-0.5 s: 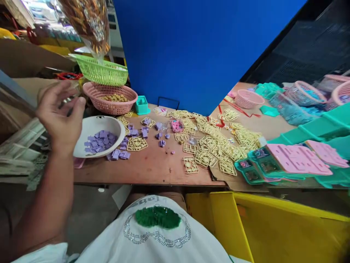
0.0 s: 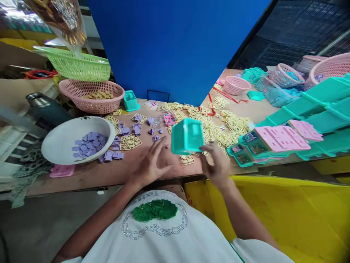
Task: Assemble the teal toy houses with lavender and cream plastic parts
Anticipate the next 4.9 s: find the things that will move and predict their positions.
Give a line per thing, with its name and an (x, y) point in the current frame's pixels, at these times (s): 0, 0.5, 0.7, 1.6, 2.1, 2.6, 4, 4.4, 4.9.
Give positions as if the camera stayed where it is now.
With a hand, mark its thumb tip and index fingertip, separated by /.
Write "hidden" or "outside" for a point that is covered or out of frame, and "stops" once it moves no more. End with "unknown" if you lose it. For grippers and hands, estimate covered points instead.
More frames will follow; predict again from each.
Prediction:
teal toy house: (187, 137) (155, 158) (156, 159) (156, 158) (158, 158) (157, 159) (162, 160) stops
flat lavender plastic panel: hidden hidden hidden hidden hidden hidden (152, 146) (165, 153) (164, 154)
left hand: (171, 163)/(166, 138) (154, 165)/(146, 147) (149, 157)/(146, 146) (141, 156)/(143, 150) (143, 157)/(145, 150) (102, 139)/(104, 134) (157, 148)/(150, 145) (170, 158)/(164, 153) (167, 154)/(160, 152)
right hand: (204, 154)/(202, 151) (163, 167)/(156, 159) (168, 158)/(167, 145) (159, 165)/(165, 144) (159, 166)/(167, 146) (159, 166)/(166, 147) (171, 154)/(168, 148) (168, 153)/(165, 157) (170, 151)/(166, 159)

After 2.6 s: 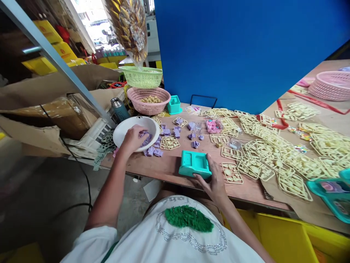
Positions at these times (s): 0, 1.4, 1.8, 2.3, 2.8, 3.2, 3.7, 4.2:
flat lavender plastic panel: hidden (195, 151) (208, 162) (208, 162) (207, 161) (206, 161) (206, 161) (212, 162)
left hand: (148, 135)/(150, 131) (200, 154)/(191, 149) (215, 168)/(206, 161) (213, 163)/(202, 159) (212, 162)/(202, 158) (212, 161)/(201, 158) (210, 161)/(200, 158) (214, 161)/(205, 162)
right hand: (195, 173)/(207, 155) (214, 164)/(212, 157) (212, 162)/(206, 166) (216, 160)/(207, 168) (213, 162)/(206, 163) (214, 161)/(206, 166) (215, 161)/(206, 166) (217, 161)/(208, 163)

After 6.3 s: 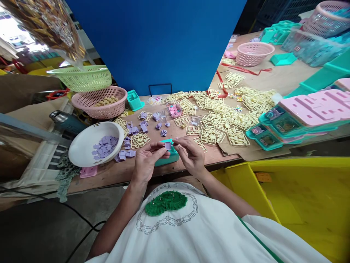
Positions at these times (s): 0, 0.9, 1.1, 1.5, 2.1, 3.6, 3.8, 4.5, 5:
left hand: (170, 148)/(164, 145) (169, 148)/(165, 146) (167, 147)/(165, 145) (163, 151)/(161, 149) (171, 160)/(155, 145) stops
right hand: (176, 147)/(170, 143) (173, 150)/(168, 147) (171, 151)/(168, 152) (164, 149)/(167, 152) (161, 148)/(164, 151) (162, 148)/(165, 150) (163, 148)/(165, 150) (161, 149)/(166, 148) (161, 150)/(166, 149)

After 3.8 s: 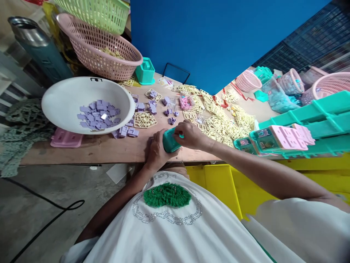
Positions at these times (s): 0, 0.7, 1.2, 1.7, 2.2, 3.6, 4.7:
teal toy house: (172, 141) (172, 141) (171, 142) (175, 141) (177, 143) (185, 143) (185, 143)
boxy lavender toy furniture piece: hidden hidden hidden hidden hidden (151, 105) (165, 112)
left hand: (179, 148)/(168, 131) (177, 147)/(169, 130) (177, 147)/(168, 130) (177, 149)/(169, 131) (168, 151)/(167, 125) (152, 137)/(157, 134) (166, 112)/(162, 110)
right hand: (176, 135)/(176, 138) (173, 136)/(175, 136) (173, 137)/(175, 137) (172, 128)/(177, 134) (171, 139)/(169, 133) (154, 109)/(152, 107) (165, 115)/(167, 110)

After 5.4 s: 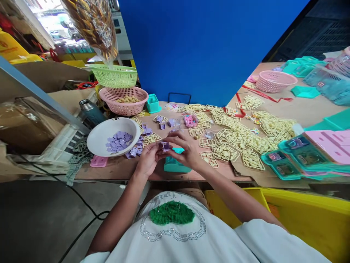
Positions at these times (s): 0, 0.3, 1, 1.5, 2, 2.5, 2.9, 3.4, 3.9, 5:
boxy lavender toy furniture piece: (165, 147) (165, 146) (171, 146) (172, 153) (173, 154) hidden hidden hidden (174, 159) (172, 156)
left hand: (162, 142)/(165, 144) (161, 144)/(163, 141) (168, 144)/(168, 137) (175, 167)/(170, 146) (174, 167)/(170, 146) (173, 167)/(169, 146) (173, 167)/(169, 146) (174, 167)/(171, 146) (176, 169)/(171, 148) (176, 169)/(169, 149)
right hand: (166, 149)/(161, 141) (175, 145)/(165, 136) (173, 150)/(167, 137) (173, 155)/(168, 148) (170, 153)/(169, 155) (171, 153)/(170, 156) (170, 154)/(167, 155) (172, 157)/(165, 161) (177, 165)/(170, 157) (175, 158)/(168, 155)

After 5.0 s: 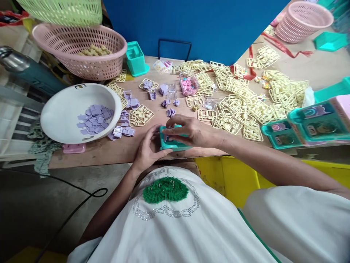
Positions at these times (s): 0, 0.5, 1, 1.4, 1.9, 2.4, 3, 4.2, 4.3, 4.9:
left hand: (171, 150)/(161, 126) (171, 150)/(164, 141) (164, 150)/(157, 134) (165, 151)/(157, 132) (166, 151)/(158, 131) (165, 151)/(158, 132) (168, 150)/(159, 130) (167, 149)/(163, 138) stops
right hand: (170, 140)/(162, 136) (170, 138)/(162, 137) (168, 136)/(160, 139) (167, 136)/(162, 144) (166, 138)/(162, 143) (166, 140)/(160, 127) (168, 138)/(161, 127) (170, 136)/(163, 132) (169, 137)/(162, 132) (169, 137)/(163, 128)

